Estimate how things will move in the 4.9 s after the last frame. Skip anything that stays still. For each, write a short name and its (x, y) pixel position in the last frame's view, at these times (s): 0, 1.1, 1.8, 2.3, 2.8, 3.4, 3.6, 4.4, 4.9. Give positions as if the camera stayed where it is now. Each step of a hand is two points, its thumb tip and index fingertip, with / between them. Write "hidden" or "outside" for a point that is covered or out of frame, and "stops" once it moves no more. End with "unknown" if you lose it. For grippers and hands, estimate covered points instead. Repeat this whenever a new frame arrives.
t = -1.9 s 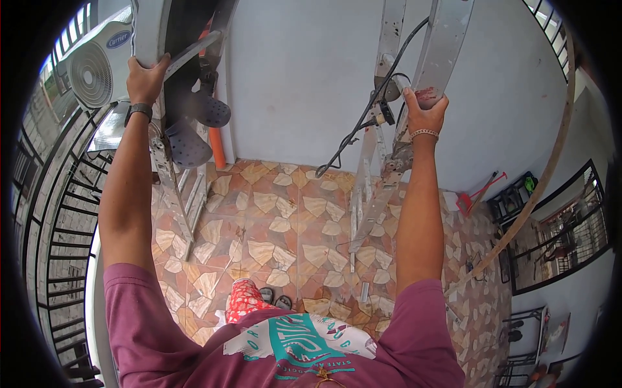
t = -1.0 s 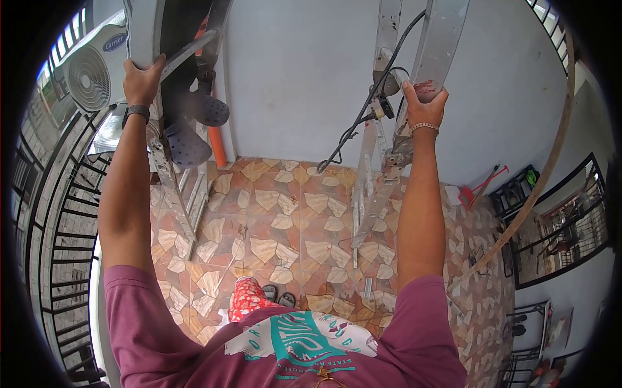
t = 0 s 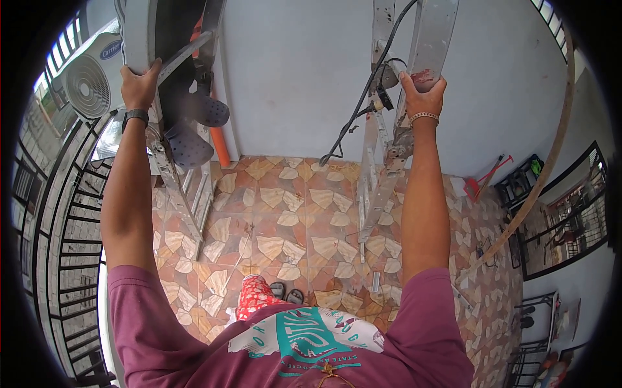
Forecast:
left hand: (158, 60)/(135, 69) (159, 60)/(137, 70) (156, 63)/(134, 70) (157, 60)/(133, 65) (155, 61)/(132, 65) (162, 62)/(137, 66) (159, 64)/(135, 70) (161, 65)/(135, 70) (228, 319)/(221, 319)
right hand: (403, 75)/(433, 76) (402, 75)/(434, 76) (399, 78)/(431, 77) (395, 77)/(427, 74) (394, 76)/(425, 72) (402, 76)/(434, 76) (401, 72)/(431, 72) (406, 52)/(439, 54) (412, 52)/(441, 56)

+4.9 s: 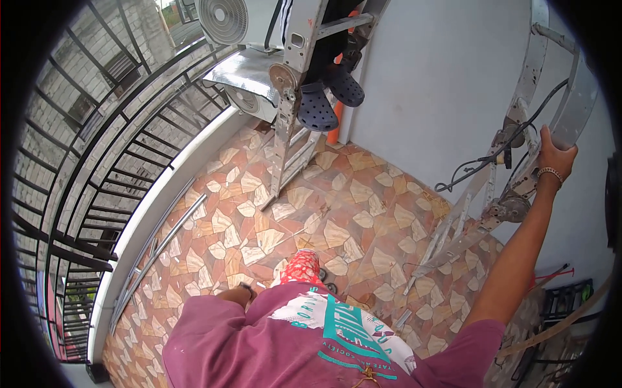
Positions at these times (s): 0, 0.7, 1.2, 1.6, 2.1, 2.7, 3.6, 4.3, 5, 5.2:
left hand: (260, 277)/(254, 274) (249, 282)/(243, 278) (268, 278)/(263, 275) (298, 242)/(296, 237) (364, 168)/(366, 162) outside (348, 146)/(354, 142) (318, 55)/(305, 19) (307, 63)/(291, 32) (306, 63)/(290, 32)

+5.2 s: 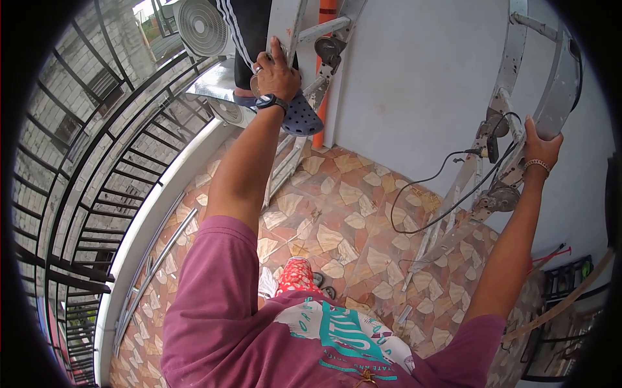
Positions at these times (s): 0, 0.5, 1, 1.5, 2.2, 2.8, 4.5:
right hand: (528, 116)/(549, 129) (526, 123)/(547, 130) (520, 124)/(540, 128) (516, 119)/(537, 123) (521, 122)/(542, 126) (522, 121)/(547, 126) (591, 117)/(586, 118)

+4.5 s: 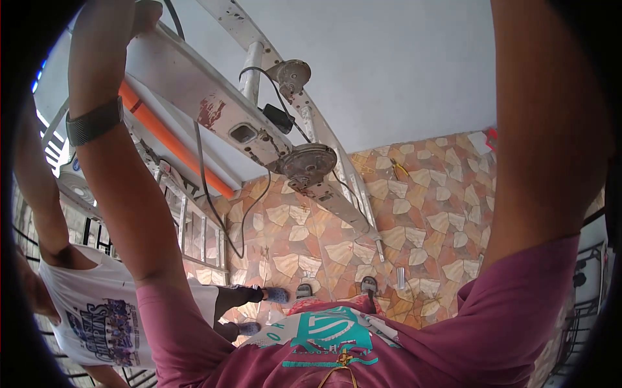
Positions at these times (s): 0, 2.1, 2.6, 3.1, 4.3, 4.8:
black extension cord with socket: (278, 118) hidden hidden hidden hidden (508, 300)

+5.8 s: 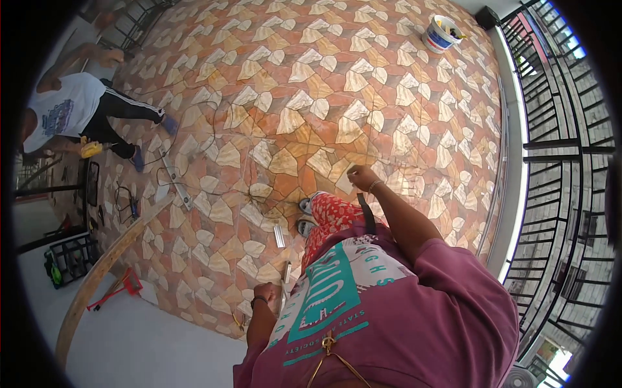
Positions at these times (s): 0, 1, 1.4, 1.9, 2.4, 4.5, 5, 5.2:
yellow grinder cutting disc: hidden hidden hidden hidden hidden (379, 43) (297, 41) (292, 31)
left hand: (268, 278)/(270, 282) (304, 106)/(300, 112) outside (414, 18)/(407, 17) (439, 37)/(426, 32) (379, 42)/(375, 45) (298, 39)/(296, 44) (293, 30)/(291, 35)
right hand: (353, 175)/(351, 175) (459, 120)/(457, 121) (449, 108)/(448, 110) (465, 33)/(463, 34) (449, 31)/(448, 33) (429, 24)/(426, 25) outside outside

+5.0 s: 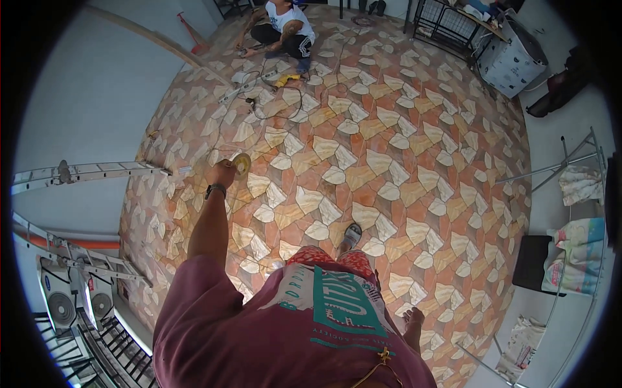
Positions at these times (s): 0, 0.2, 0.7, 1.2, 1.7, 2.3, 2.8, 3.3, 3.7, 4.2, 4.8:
yellow grinder cutting disc: (241, 165) (250, 162) (270, 180) (278, 122) (267, 87) (261, 54) (259, 56) (262, 60) (264, 60) (262, 53) (243, 38)
left hand: (238, 165)/(237, 164) (246, 159)/(244, 158) (266, 170)/(267, 173) (274, 107)/(273, 111) (264, 75)/(264, 77) (255, 47)/(255, 47) (253, 48)/(254, 48) (255, 52)/(257, 52) (258, 52)/(259, 52) (257, 43)/(257, 46) (281, 91)/(284, 94)
right hand: (414, 307)/(412, 306) (446, 227)/(447, 224) (403, 193)/(403, 194) (408, 107)/(407, 108) (376, 67)/(375, 71) (381, 57)/(382, 61) (371, 46)/(372, 50) (370, 45)/(371, 49) (373, 48)/(374, 51) (382, 60)/(383, 64) (371, 51)/(371, 54)

